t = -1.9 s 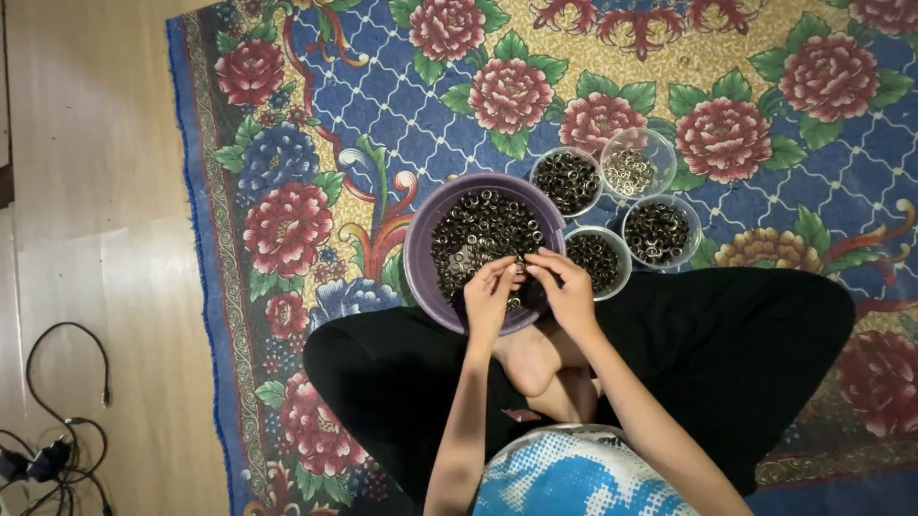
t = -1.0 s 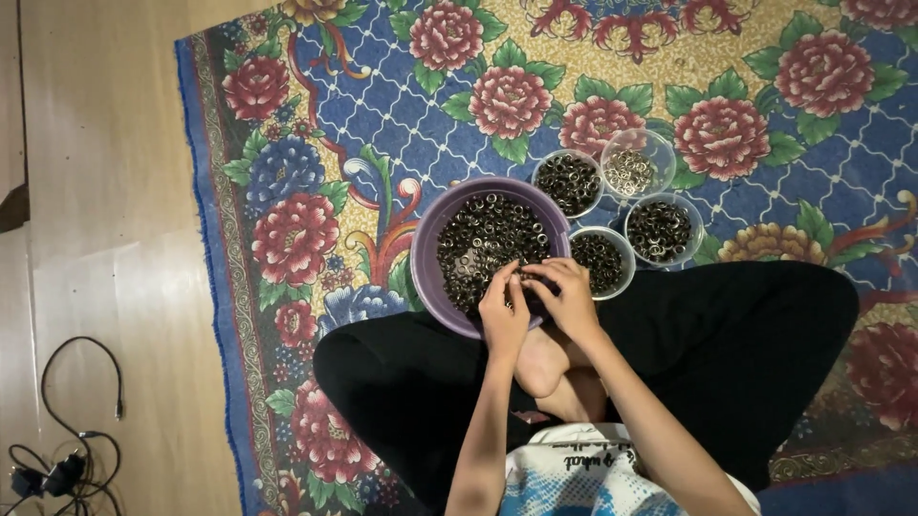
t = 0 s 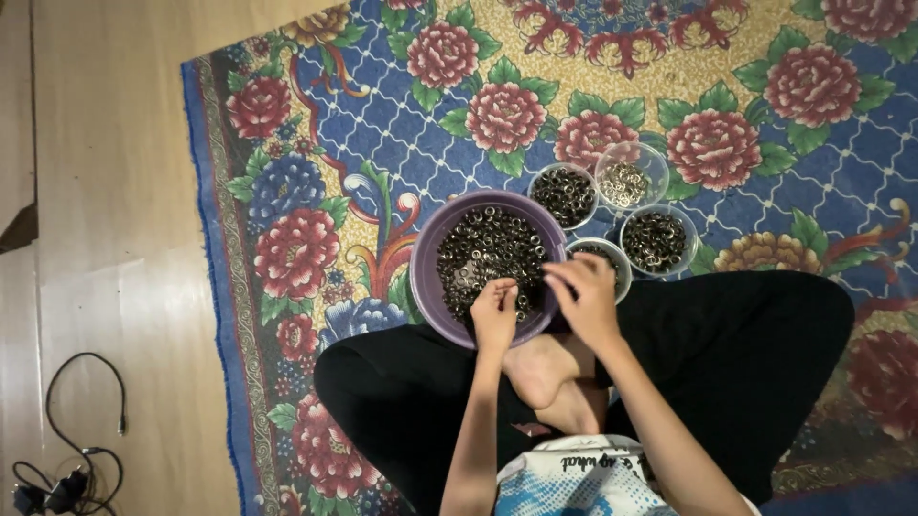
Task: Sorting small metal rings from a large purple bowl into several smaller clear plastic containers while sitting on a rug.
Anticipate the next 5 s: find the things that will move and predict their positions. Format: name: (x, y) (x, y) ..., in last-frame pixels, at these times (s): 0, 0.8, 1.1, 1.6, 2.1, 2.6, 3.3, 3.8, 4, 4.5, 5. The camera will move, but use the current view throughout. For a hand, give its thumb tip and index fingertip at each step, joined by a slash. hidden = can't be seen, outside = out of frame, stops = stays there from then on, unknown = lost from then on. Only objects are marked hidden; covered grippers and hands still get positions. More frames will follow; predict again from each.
small metal ring: (514, 285) (510, 286) (513, 290) (527, 283) (530, 281) (520, 285) (589, 254) hidden hidden hidden hidden
small metal ring: hidden hidden hidden hidden hidden hidden (527, 280) (529, 281) (532, 282) (594, 252) hidden
left hand: (512, 290)/(514, 283) (506, 286)/(505, 279) (505, 285)/(502, 279) (524, 290)/(518, 280) (530, 291)/(524, 275) (520, 288)/(521, 278) (527, 287)/(526, 279) (532, 288)/(527, 277) (533, 292)/(528, 278) (536, 301)/(523, 278) (526, 293)/(520, 289)
right hand: (549, 278)/(546, 269) (529, 290)/(530, 284) (523, 295)/(527, 283) (534, 282)/(535, 275) (531, 283)/(531, 272) (528, 290)/(529, 280) (591, 257)/(593, 248) (560, 276)/(564, 266) (536, 287)/(542, 274) (594, 251)/(602, 250) (611, 252)/(615, 240)

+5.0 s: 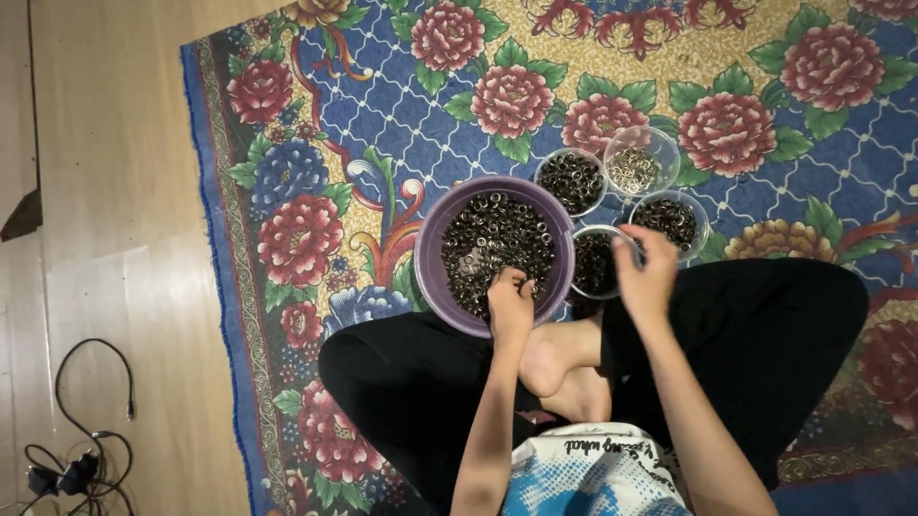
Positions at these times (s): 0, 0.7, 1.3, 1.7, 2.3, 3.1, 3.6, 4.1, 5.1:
small metal ring: (531, 285) (529, 274) (652, 227) hidden hidden hidden hidden hidden hidden
small metal ring: hidden hidden (520, 270) (532, 278) (673, 232) hidden hidden hidden hidden
small metal ring: hidden hidden hidden hidden hidden hidden hidden (521, 282) (540, 267)
left hand: (529, 281)/(523, 277) (522, 273)/(530, 266) (515, 272)/(523, 256) (527, 275)/(525, 257) (527, 294)/(521, 293) (517, 276)/(517, 271) (520, 284)/(522, 276) (523, 284)/(522, 281) (514, 278)/(516, 271)
right hand: (617, 239)/(621, 227) (534, 282)/(532, 268) (648, 233)/(662, 219) (551, 275)/(551, 257) (666, 235)/(689, 213) (552, 254)/(555, 235) (579, 244)/(582, 239) (627, 237)/(636, 221) (543, 267)/(545, 257)

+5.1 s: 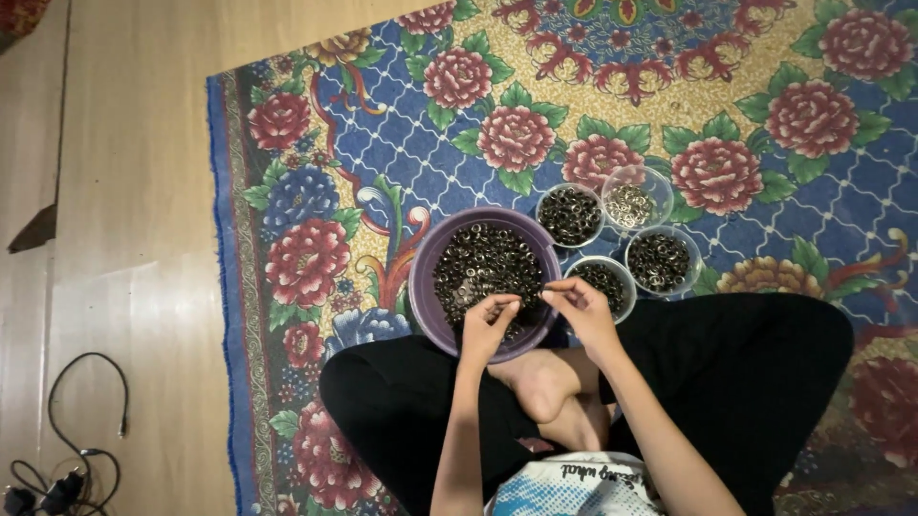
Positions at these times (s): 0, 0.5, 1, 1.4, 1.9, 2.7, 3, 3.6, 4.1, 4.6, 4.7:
small metal ring: (542, 292) (641, 266) (644, 266) hidden hidden hidden hidden hidden hidden hidden hidden
small metal ring: hidden hidden hidden hidden hidden (540, 321) (540, 313) (533, 307) (530, 307) (603, 274) hidden
left hand: (517, 303)/(519, 296) (510, 301)/(512, 296) (511, 300)/(512, 296) (520, 303)/(519, 288) (527, 323)/(526, 303) (535, 326)/(540, 319) (537, 318)/(541, 309) (528, 306)/(530, 299) stops
right hand: (545, 293)/(547, 283) (635, 268)/(644, 260) (643, 269)/(650, 259) (599, 274)/(602, 261) (592, 270)/(586, 280) (552, 315)/(543, 298) (548, 323)/(543, 306) (543, 307)/(542, 305) (537, 313)/(534, 308) (604, 275)/(613, 267) (647, 268)/(654, 255)

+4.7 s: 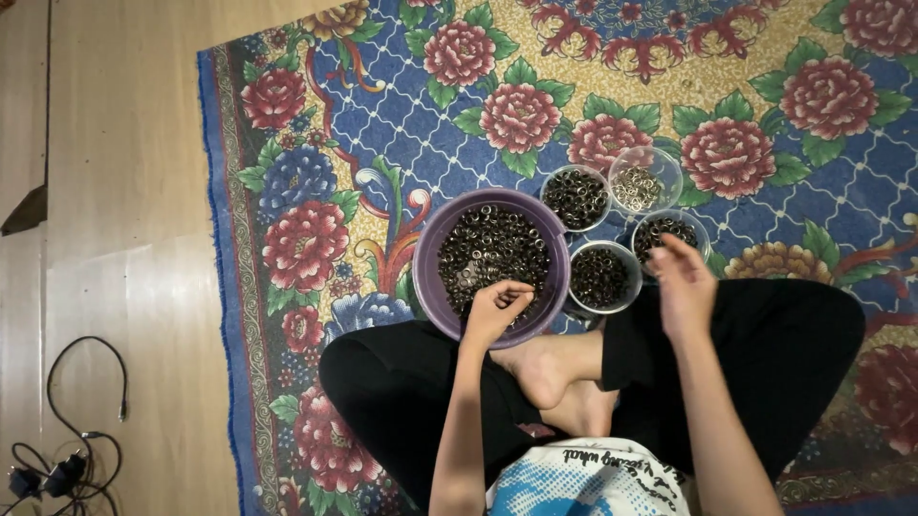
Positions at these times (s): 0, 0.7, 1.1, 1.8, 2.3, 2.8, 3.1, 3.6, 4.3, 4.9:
right hand: (656, 254)/(664, 239) (656, 252)/(679, 241) (660, 260)/(681, 245) (668, 259)/(686, 245) (674, 256)/(690, 249) (677, 255)/(696, 251) (675, 253)/(697, 254) (674, 252)/(689, 255) (678, 223)/(689, 221) (561, 278)/(561, 264)

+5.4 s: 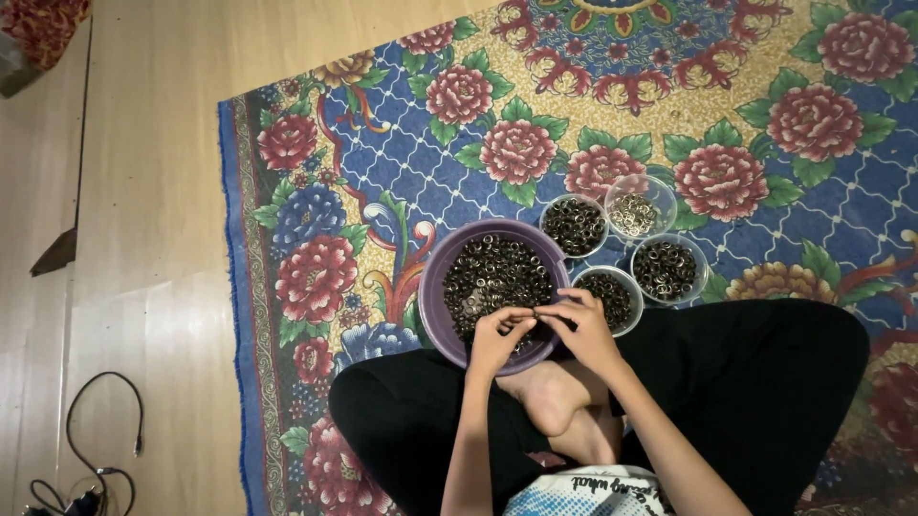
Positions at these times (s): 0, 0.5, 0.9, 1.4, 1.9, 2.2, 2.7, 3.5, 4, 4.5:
small metal ring: (536, 314) (540, 316) (539, 319) (533, 314) (536, 318) (621, 274) hidden hidden hidden hidden
small metal ring: hidden hidden hidden hidden hidden hidden hidden (527, 315) (552, 309) hidden
left hand: (536, 322)/(534, 312) (540, 326)/(538, 312) (540, 326)/(537, 315) (530, 315)/(534, 315) (537, 321)/(534, 318) (524, 332)/(516, 326) (523, 327)/(516, 332) (525, 317)/(531, 309) (522, 319)/(524, 313) (527, 321)/(520, 318)
right hand: (547, 317)/(540, 312) (547, 316)/(543, 308) (546, 325)/(541, 309) (544, 327)/(537, 312) (541, 328)/(540, 315) (620, 275)/(625, 271) (646, 279)/(654, 262) (530, 326)/(527, 310) (552, 309)/(559, 302) (656, 275)/(669, 261)

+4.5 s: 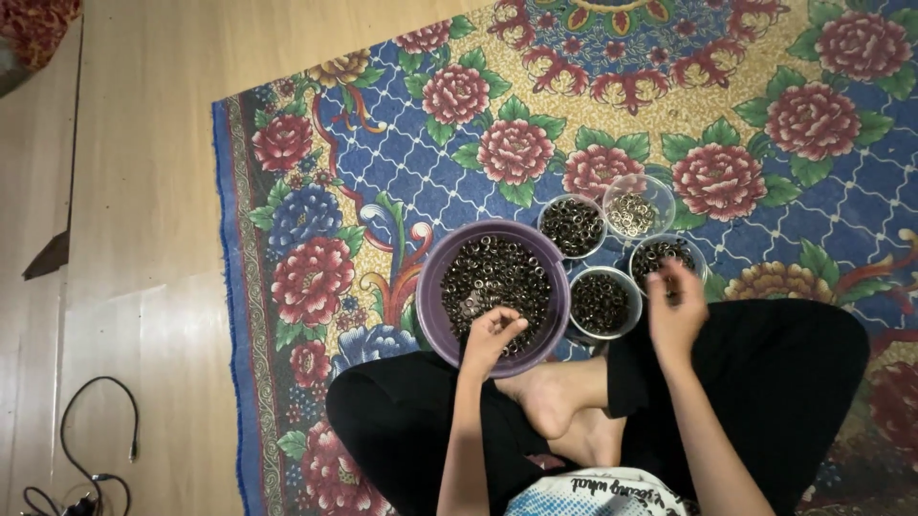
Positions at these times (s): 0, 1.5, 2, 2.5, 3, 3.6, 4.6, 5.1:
small metal ring: hidden (537, 320) (536, 316) (631, 247) hidden hidden hidden hidden
left hand: (527, 321)/(520, 318) (534, 321)/(534, 323) (532, 323)/(527, 309) (532, 338)/(524, 332) (528, 337)/(521, 340) (527, 336)/(522, 339) (522, 315)/(521, 314) (510, 314)/(517, 316)
right hand: (655, 274)/(668, 260) (544, 324)/(540, 316) (540, 324)/(547, 315) (629, 246)/(641, 251) (674, 268)/(685, 265) (617, 264)/(608, 265) (610, 259)/(612, 269) (623, 248)/(622, 246)

